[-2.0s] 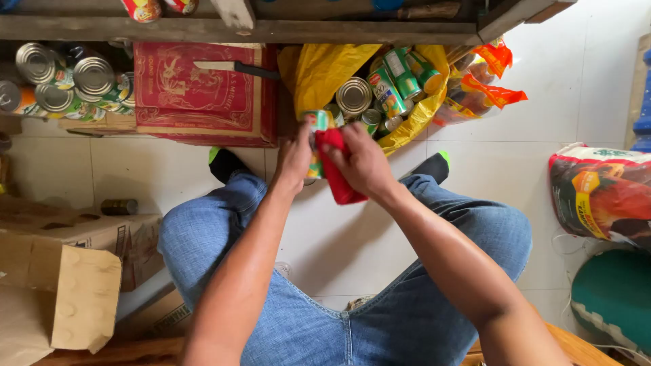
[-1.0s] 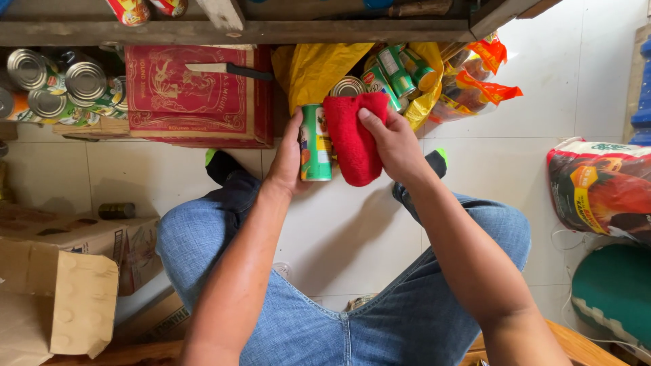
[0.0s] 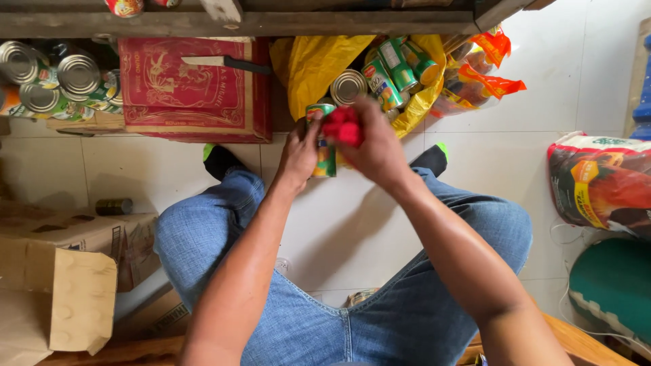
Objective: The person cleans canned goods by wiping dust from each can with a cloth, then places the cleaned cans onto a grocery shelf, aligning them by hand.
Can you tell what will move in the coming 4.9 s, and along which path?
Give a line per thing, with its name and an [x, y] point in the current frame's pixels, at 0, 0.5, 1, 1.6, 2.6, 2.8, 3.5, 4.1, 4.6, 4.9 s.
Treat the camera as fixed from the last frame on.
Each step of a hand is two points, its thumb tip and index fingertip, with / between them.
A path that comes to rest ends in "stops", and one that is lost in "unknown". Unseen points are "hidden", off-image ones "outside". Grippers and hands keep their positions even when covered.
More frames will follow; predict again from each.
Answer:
slim green juice can: [322, 140] [324, 150] [323, 151] [329, 152] [317, 143] [317, 142] [320, 137] [318, 140] [323, 150] [320, 151]
red cloth: [343, 127] [354, 122] [353, 126] [377, 116] [338, 142] [343, 139] [331, 160] [349, 142] [348, 139] [334, 157]
left hand: [317, 114]/[325, 119] [316, 115]/[338, 133] [316, 119]/[338, 136] [317, 114]/[348, 136] [301, 111]/[321, 118] [298, 111]/[319, 113] [315, 122]/[320, 113] [298, 107]/[323, 113] [311, 115]/[333, 124] [308, 114]/[333, 124]
right hand: [333, 140]/[353, 104] [352, 137]/[356, 99] [349, 139]/[347, 110] [371, 106]/[383, 86] [336, 146]/[336, 117] [337, 137]/[336, 115] [331, 170]/[330, 142] [342, 140]/[355, 125] [342, 143]/[349, 116] [326, 166]/[336, 139]

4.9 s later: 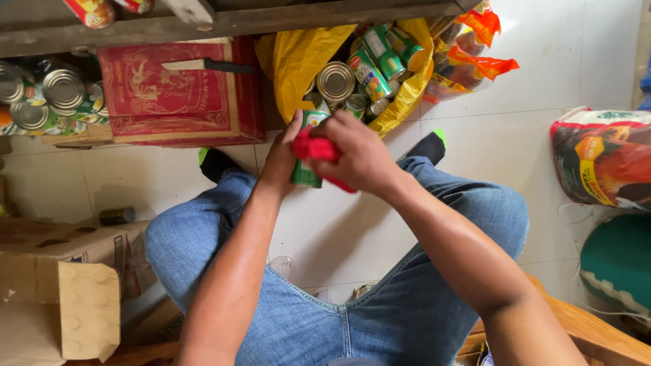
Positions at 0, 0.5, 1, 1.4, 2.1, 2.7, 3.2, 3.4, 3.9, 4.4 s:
slim green juice can: [309, 148] [302, 138] [306, 146] [312, 153] [310, 142] [309, 145] [316, 146] [308, 135] [315, 144] [317, 149]
red cloth: [320, 156] [325, 154] [326, 165] [334, 144] [337, 146] [332, 146] [360, 115] [343, 122] [338, 123] [343, 117]
left hand: [294, 112]/[321, 119] [280, 105]/[309, 110] [293, 113]/[319, 126] [300, 118]/[326, 126] [285, 112]/[311, 118] [287, 117]/[309, 125] [301, 110]/[333, 129] [299, 109]/[315, 114] [298, 111]/[324, 126] [304, 115]/[327, 131]
right hand: [313, 165]/[321, 137] [317, 164]/[322, 139] [325, 178]/[320, 154] [327, 154]/[328, 128] [328, 139]/[338, 123] [319, 144]/[334, 128] [352, 101]/[367, 95] [335, 112]/[343, 96] [334, 122]/[341, 93] [337, 123]/[349, 97]

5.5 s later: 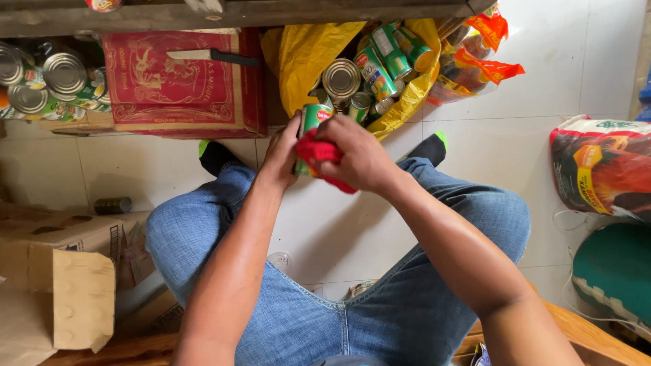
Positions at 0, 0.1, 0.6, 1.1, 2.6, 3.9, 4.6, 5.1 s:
slim green juice can: [310, 139] [312, 150] [300, 131] [304, 136] [316, 128] [324, 146] [319, 135] [317, 138]
red cloth: [321, 158] [332, 135] [335, 150] [319, 159] [353, 132] [356, 143] [355, 153] [345, 172]
left hand: [295, 111]/[318, 118] [302, 116]/[321, 125] [292, 104]/[309, 111] [282, 102]/[312, 113] [326, 140]/[317, 112] [332, 152]/[336, 121] [328, 147]/[321, 115] [317, 147]/[318, 118]
right hand: [318, 163]/[318, 138] [330, 135]/[335, 113] [326, 137]/[337, 126] [311, 163]/[315, 137] [348, 117]/[343, 95] [347, 115]/[342, 111] [343, 134]/[344, 120] [330, 154]/[330, 134]

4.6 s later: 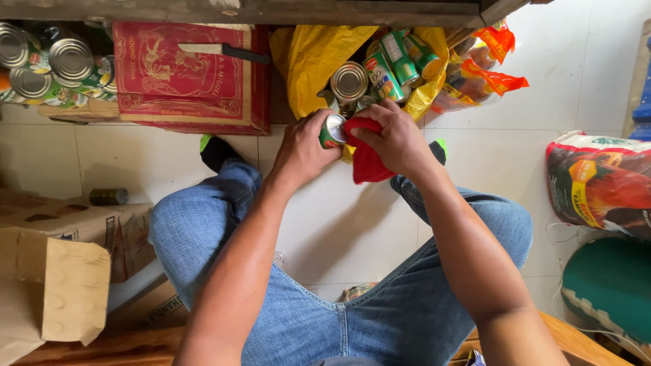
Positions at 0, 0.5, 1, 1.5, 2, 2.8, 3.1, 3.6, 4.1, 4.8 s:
red cloth: [367, 153] [356, 171] [358, 171] [356, 162] [362, 169] [361, 169] [359, 164] [354, 160] [358, 174] [346, 168]
left hand: [339, 145]/[334, 112] [327, 144]/[330, 116] [339, 154]/[341, 122] [327, 154]/[339, 126] [338, 158]/[343, 123] [329, 148]/[340, 122] [325, 147]/[339, 122] [333, 152]/[338, 119] [326, 147]/[336, 122] [331, 151]/[337, 118]
right hand: [357, 133]/[358, 119] [343, 152]/[344, 132] [349, 143]/[355, 134] [351, 145]/[350, 136] [351, 150]/[350, 143] [346, 149]/[346, 142] [348, 144]/[348, 135] [344, 146]/[346, 134] [342, 157]/[342, 147] [343, 153]/[343, 135]

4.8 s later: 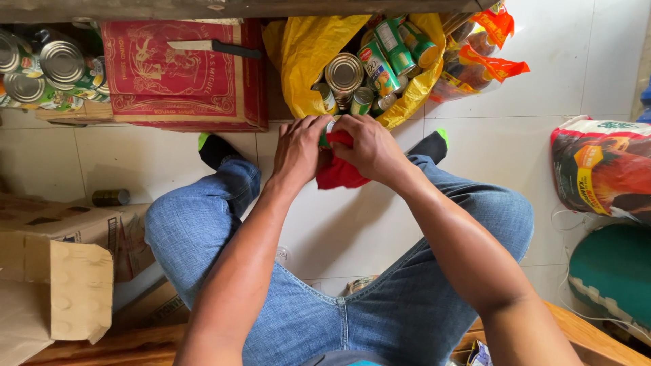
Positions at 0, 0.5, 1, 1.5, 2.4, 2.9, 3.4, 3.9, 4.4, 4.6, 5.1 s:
red cloth: [340, 165] [347, 137] [342, 159] [353, 161] [350, 161] [349, 163] [349, 163] [356, 160] [356, 161] [345, 167] [344, 166]
left hand: [325, 147]/[330, 114] [337, 146]/[333, 113] [325, 146]/[328, 111] [325, 145]/[331, 116] [340, 155]/[334, 121] [323, 145]/[332, 119] [335, 154]/[334, 122] [329, 152]/[335, 120] [329, 150]/[334, 117] [330, 152]/[331, 120] [322, 143]/[330, 117]
right hand: [336, 149]/[336, 131] [344, 136]/[347, 114] [334, 149]/[331, 130] [343, 154]/[340, 144] [343, 144]/[343, 133] [343, 144]/[340, 130] [340, 145]/[338, 133] [344, 147]/[344, 139] [343, 148]/[345, 137] [336, 144]/[337, 133] [335, 143]/[336, 132]

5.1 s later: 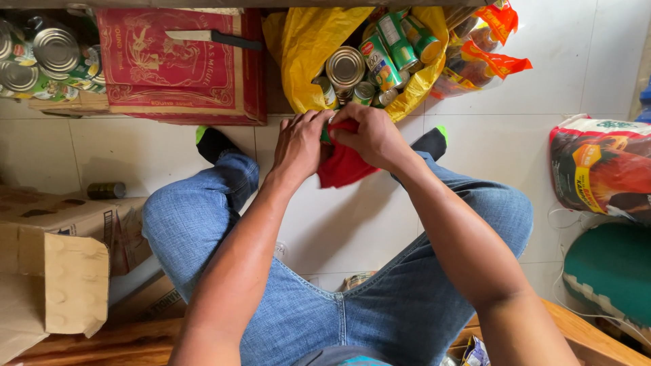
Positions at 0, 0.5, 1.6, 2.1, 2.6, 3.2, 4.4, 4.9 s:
slim green juice can: [325, 133] [329, 126] [327, 129] [327, 134] [329, 135] [305, 113] [330, 130] [289, 92]
red cloth: [345, 161] [353, 144] [354, 157] [345, 152] [352, 149] [360, 121] [361, 135] [350, 136]
left hand: [322, 137]/[331, 111] [335, 140]/[332, 106] [331, 145]/[331, 111] [327, 144]/[331, 113] [340, 148]/[336, 115] [315, 96]/[307, 95] [315, 98]/[336, 103] [258, 77]/[278, 79]
right hand: [335, 137]/[336, 125] [345, 126]/[346, 114] [337, 141]/[338, 130] [335, 127]/[337, 116] [341, 130]/[343, 119] [370, 90]/[376, 87] [345, 113]/[345, 94] [340, 121]/[344, 107]

